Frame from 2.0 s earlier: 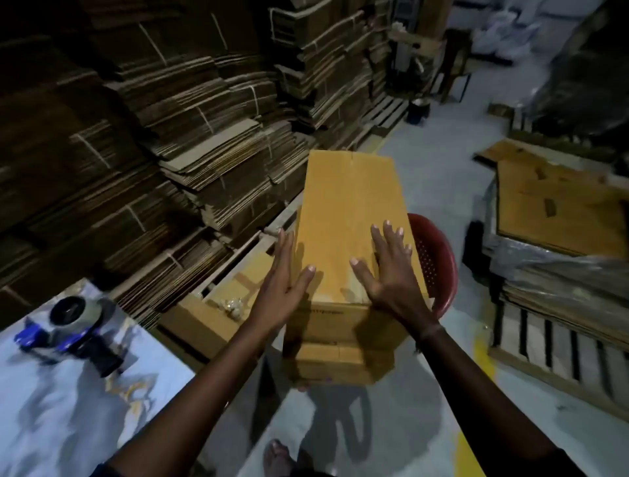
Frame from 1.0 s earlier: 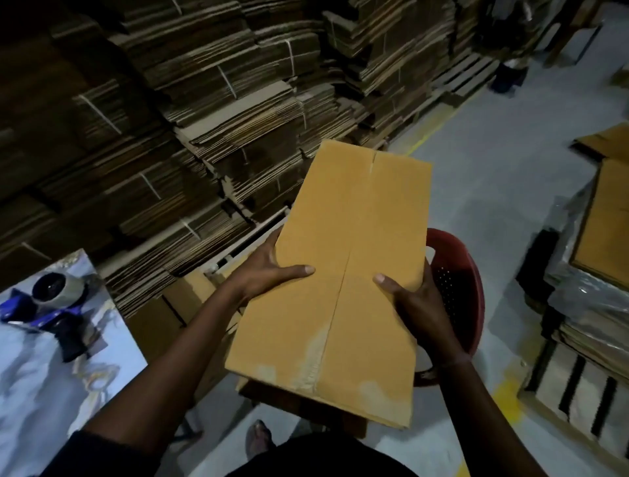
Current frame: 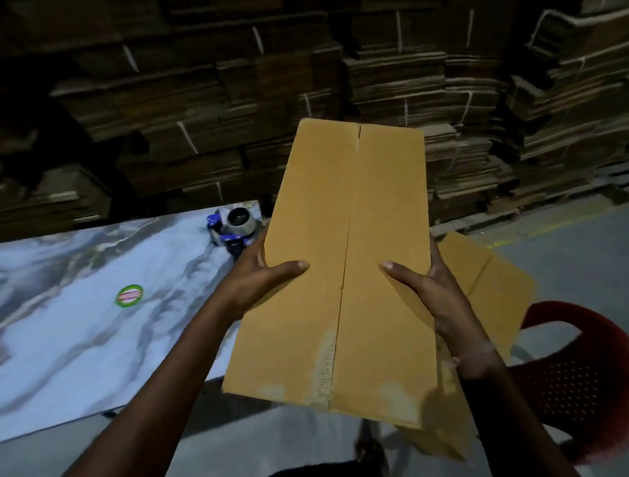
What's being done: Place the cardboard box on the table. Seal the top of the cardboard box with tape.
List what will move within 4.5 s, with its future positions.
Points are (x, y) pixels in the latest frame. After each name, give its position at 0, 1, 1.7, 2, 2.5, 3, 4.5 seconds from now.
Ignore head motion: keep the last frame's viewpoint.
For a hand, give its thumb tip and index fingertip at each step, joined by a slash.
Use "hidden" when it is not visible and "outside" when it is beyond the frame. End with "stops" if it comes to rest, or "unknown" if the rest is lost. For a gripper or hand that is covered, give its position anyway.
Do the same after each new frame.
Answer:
long brown cardboard box: (346, 254) (84, 233) (23, 233) (9, 259) (8, 260) (46, 261) (68, 254)
blue and black tape dispenser: (234, 230) (234, 230) (234, 230) (234, 230) (234, 230) (234, 230) (179, 186)
left hand: (303, 266)/(291, 226) (74, 258)/(51, 228) (15, 259)/outside (5, 280)/outside (4, 279)/outside (24, 282)/(1, 260) (64, 219)/(30, 204)
right hand: (385, 264)/(410, 227) (154, 235)/(179, 196) (98, 240)/(119, 207) (75, 258)/(104, 229) (70, 257)/(104, 233) (127, 244)/(138, 247) (155, 206)/(151, 209)

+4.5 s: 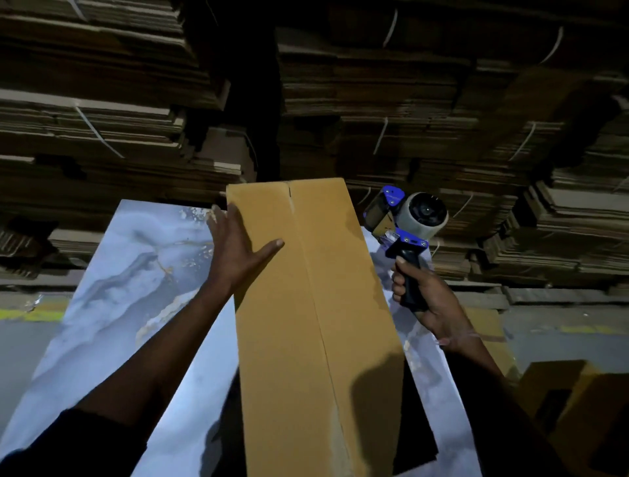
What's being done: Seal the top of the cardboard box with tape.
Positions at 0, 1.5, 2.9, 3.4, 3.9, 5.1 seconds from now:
long brown cardboard box: (314, 320) (321, 307) stops
blue and black tape dispenser: (407, 228) (310, 164) (309, 166) (304, 176) (305, 195) (310, 218)
left hand: (282, 241)/(237, 202) (275, 179)/(283, 165) (271, 186)/(273, 191) (267, 187)/(263, 196) (267, 185)/(275, 191) (278, 191)/(277, 197)
right hand: (397, 262)/(395, 267) (296, 196)/(301, 194) (296, 201)/(306, 191) (295, 211)/(306, 199) (297, 232)/(307, 216) (301, 252)/(309, 267)

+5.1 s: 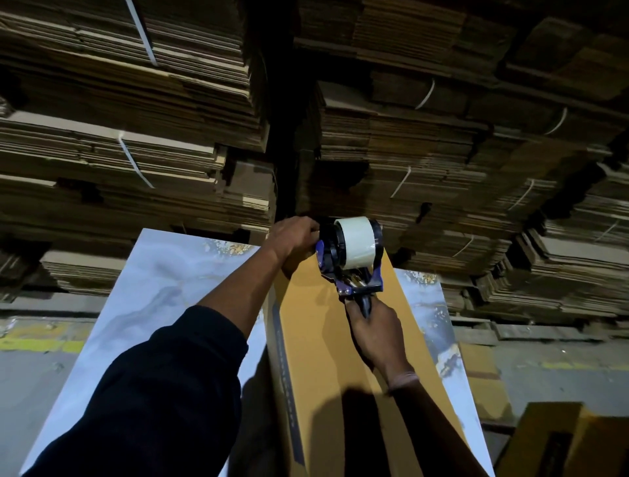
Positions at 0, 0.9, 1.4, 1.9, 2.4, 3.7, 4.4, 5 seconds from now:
blue and black tape dispenser: (352, 264) (359, 283) (359, 285) (365, 306) (375, 335) (399, 405) (414, 452) (415, 455)
left hand: (318, 235)/(315, 239) (319, 257)/(340, 236) (321, 265)/(338, 241) (322, 284)/(343, 265) (323, 292)/(344, 268) (346, 345)/(364, 327) (355, 394)/(365, 377) (359, 392)/(361, 368)
right hand: (350, 300)/(358, 315) (357, 323)/(365, 342) (357, 326)/(365, 343) (363, 348)/(371, 367) (375, 386)/(382, 397) (403, 464)/outside outside outside

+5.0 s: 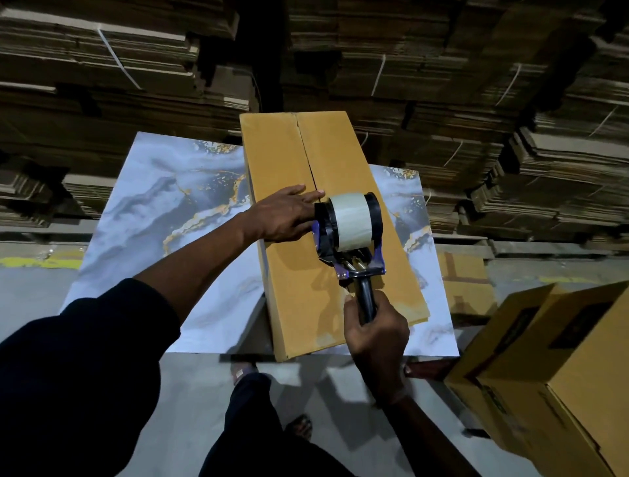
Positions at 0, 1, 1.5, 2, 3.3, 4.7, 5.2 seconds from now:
long brown cardboard box: (322, 220) (315, 197) (312, 183) stops
blue and black tape dispenser: (350, 244) (342, 212) (333, 191) (347, 225) (362, 266) (367, 321) (366, 314)
left hand: (316, 221)/(323, 214) (303, 203)/(313, 199) (298, 188)/(311, 182) (307, 188)/(321, 172) (325, 238)/(340, 226) (320, 301)/(355, 257) (328, 276)/(352, 251)
right hand: (352, 298)/(362, 312) (350, 271)/(354, 270) (335, 227)/(342, 235) (351, 265)/(353, 271) (363, 317)/(372, 333) (348, 351)/(357, 372) unknown

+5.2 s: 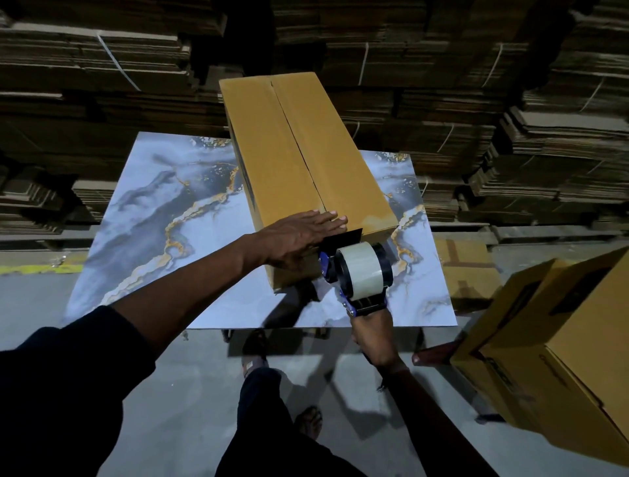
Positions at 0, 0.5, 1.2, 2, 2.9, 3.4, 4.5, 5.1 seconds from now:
blue and black tape dispenser: (358, 280) (357, 273) (365, 295) (351, 284) (373, 303) (402, 295) (390, 176) (372, 154)
left hand: (318, 244)/(340, 219) (308, 261)/(345, 219) (308, 260)/(341, 220) (303, 261)/(342, 221) (342, 244)/(348, 211) (345, 247)/(350, 204) (340, 224)/(337, 193) (312, 142)/(297, 120)

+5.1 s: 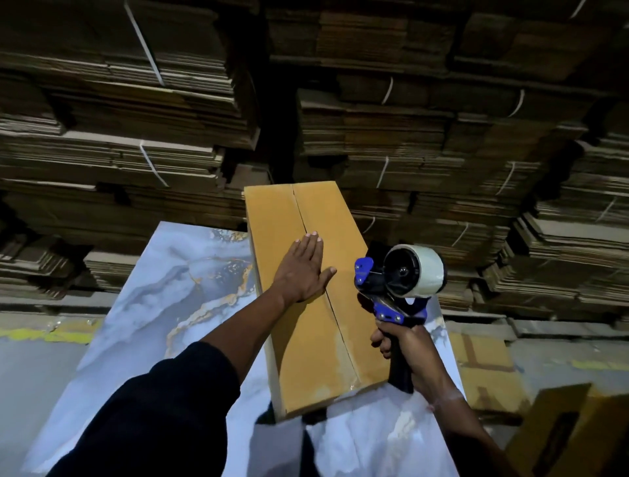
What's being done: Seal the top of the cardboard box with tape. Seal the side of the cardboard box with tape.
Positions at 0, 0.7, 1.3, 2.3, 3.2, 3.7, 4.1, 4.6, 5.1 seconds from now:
long brown cardboard box: (316, 280) (316, 280) (316, 280) (327, 319) (325, 360) (309, 342) (296, 330) stops
blue and black tape dispenser: (396, 291) (367, 211) (371, 218) (428, 237) (427, 231) (389, 211) (379, 207) stops
left hand: (333, 266)/(318, 238) (325, 235)/(311, 210) (312, 186)/(292, 171) (375, 244)/(364, 219) (375, 271)/(342, 234) (341, 237)/(328, 230) (351, 232)/(343, 218) (342, 225)/(336, 217) (349, 222)/(346, 214)
right hand: (380, 323)/(376, 336) (347, 237)/(347, 241) (349, 243)/(349, 245) (398, 265)/(399, 269) (415, 260)/(421, 267) (380, 236)/(386, 241) (369, 234)/(374, 238) (368, 235)/(371, 239) (364, 229)/(367, 231)

